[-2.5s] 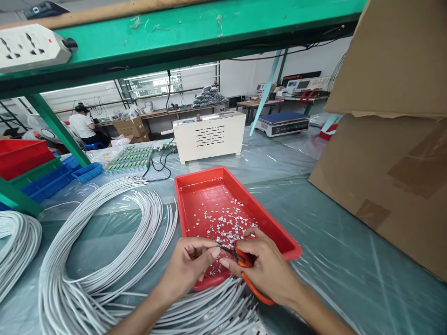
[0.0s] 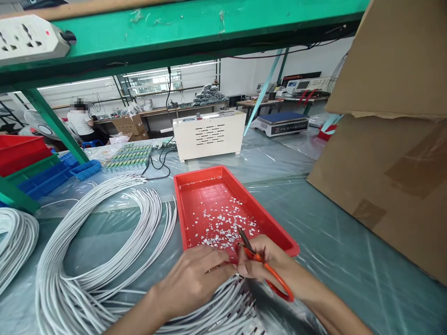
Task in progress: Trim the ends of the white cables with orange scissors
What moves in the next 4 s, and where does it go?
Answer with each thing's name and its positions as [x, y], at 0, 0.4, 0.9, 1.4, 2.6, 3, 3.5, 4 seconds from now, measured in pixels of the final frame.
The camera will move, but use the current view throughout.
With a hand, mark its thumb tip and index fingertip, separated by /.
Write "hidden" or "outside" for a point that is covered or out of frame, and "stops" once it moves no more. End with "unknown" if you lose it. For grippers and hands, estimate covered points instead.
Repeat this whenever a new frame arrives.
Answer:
orange-handled scissors: [260, 263] [253, 252] [253, 259] [247, 237] [244, 244] [243, 246] [244, 246] [243, 249]
single white cable: [147, 294] [152, 296] [151, 294] [156, 294] [145, 311] [157, 297] stops
bunch of white cables: [128, 261] [128, 261] [128, 261] [128, 261] [128, 261] [117, 269] [118, 265] hidden
left hand: [226, 273]/[238, 272] [225, 260]/[234, 266] [230, 257]/[238, 278] [246, 316]/[250, 276] outside/[210, 319] [151, 251]/[159, 227] [161, 227]/[158, 220] unknown
right hand: [245, 270]/[253, 277] [232, 253]/[238, 261] [232, 249]/[238, 261] [248, 237]/[252, 246] [244, 242]/[249, 251] [243, 244]/[248, 254] [244, 243]/[251, 253] [242, 245]/[248, 258]

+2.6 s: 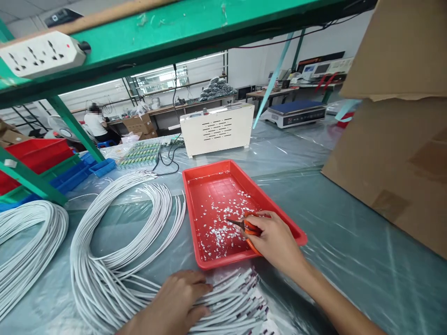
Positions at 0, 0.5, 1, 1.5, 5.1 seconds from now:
single white cable: [159, 288] [170, 277] [170, 277] [170, 277] hidden
bunch of white cables: [145, 247] [134, 251] [135, 248] hidden [142, 278]
left hand: [213, 313]/[217, 296] [163, 239]/[170, 217] [171, 218]/[169, 212] unknown
right hand: [249, 230]/[253, 238] [248, 232]/[253, 240] [249, 231]/[255, 239] [247, 232]/[252, 243] [242, 236]/[250, 247]

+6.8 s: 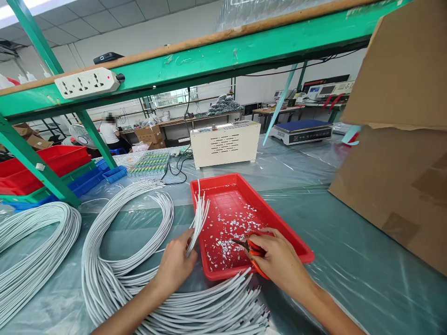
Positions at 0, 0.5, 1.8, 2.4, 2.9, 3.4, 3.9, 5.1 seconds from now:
orange-handled scissors: [254, 251] [260, 257] [251, 257] [252, 262] [252, 265] [251, 266] [251, 272] [258, 262]
bunch of white cables: [163, 269] [168, 269] [172, 274] [173, 276] [170, 276] [170, 277] stops
left hand: [193, 251]/[202, 234] [223, 245]/[223, 250] [221, 243]/[228, 245] [226, 246]/[233, 261] [228, 251]/[229, 264] [224, 254]/[230, 259] [223, 258]/[227, 263] [233, 253]/[241, 276]
right hand: [250, 249]/[258, 260] [242, 242]/[243, 249] [240, 247]/[260, 260] [238, 254]/[260, 266] [239, 258]/[262, 270] [236, 258]/[259, 272] [234, 263]/[260, 275] [244, 255]/[238, 253]

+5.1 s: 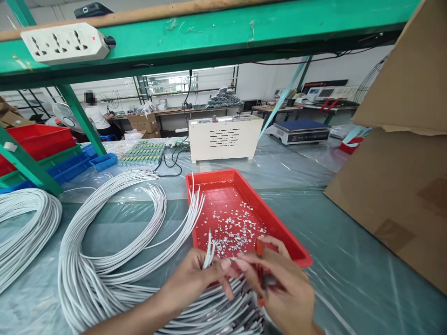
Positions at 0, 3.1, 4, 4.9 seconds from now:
orange-handled scissors: [261, 270] [244, 292] [245, 287] [245, 262]
bunch of white cables: [161, 288] [151, 280] [159, 284] [156, 282]
left hand: [233, 259]/[241, 285] [209, 234]/[206, 246] [226, 256]/[225, 266] [220, 245]/[215, 257]
right hand: [245, 260]/[239, 258] [220, 313]/[242, 312] [236, 273]/[235, 284] [239, 252]/[234, 250]

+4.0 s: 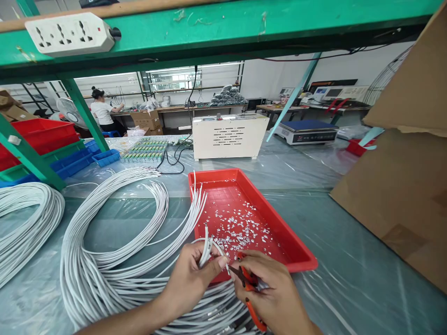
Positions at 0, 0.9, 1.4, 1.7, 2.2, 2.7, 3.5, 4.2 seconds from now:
orange-handled scissors: [249, 288] [249, 263] [258, 271] [244, 269] [245, 265] [242, 270] [242, 273] [242, 276]
left hand: [230, 256]/[228, 266] [224, 245]/[218, 257] [222, 247]/[221, 253] [226, 248]/[228, 257] [224, 252]/[233, 246] [223, 256]/[230, 254] [225, 253]/[228, 259] [230, 257]/[233, 266]
right hand: [239, 274]/[238, 286] [242, 252]/[237, 250] [242, 254]/[236, 246] [240, 262]/[231, 261] [250, 262]/[234, 261] [246, 266]/[233, 260] [245, 270]/[237, 266] [247, 272]/[235, 259]

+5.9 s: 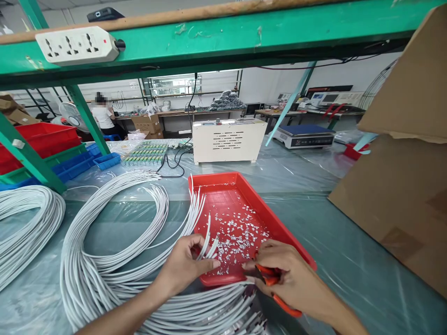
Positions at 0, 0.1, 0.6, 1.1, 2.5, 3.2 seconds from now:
orange-handled scissors: [273, 282] [270, 274] [247, 276] [259, 250] [240, 279] [240, 279]
left hand: [223, 263]/[214, 261] [226, 265]/[220, 260] [224, 269]/[218, 265] [213, 250]/[217, 253] [217, 264]/[218, 274] [217, 260]/[219, 270]
right hand: [252, 268]/[267, 280] [248, 261]/[250, 271] [223, 259]/[225, 269] [240, 238]/[251, 247] [220, 270]/[250, 280] [223, 265]/[249, 282]

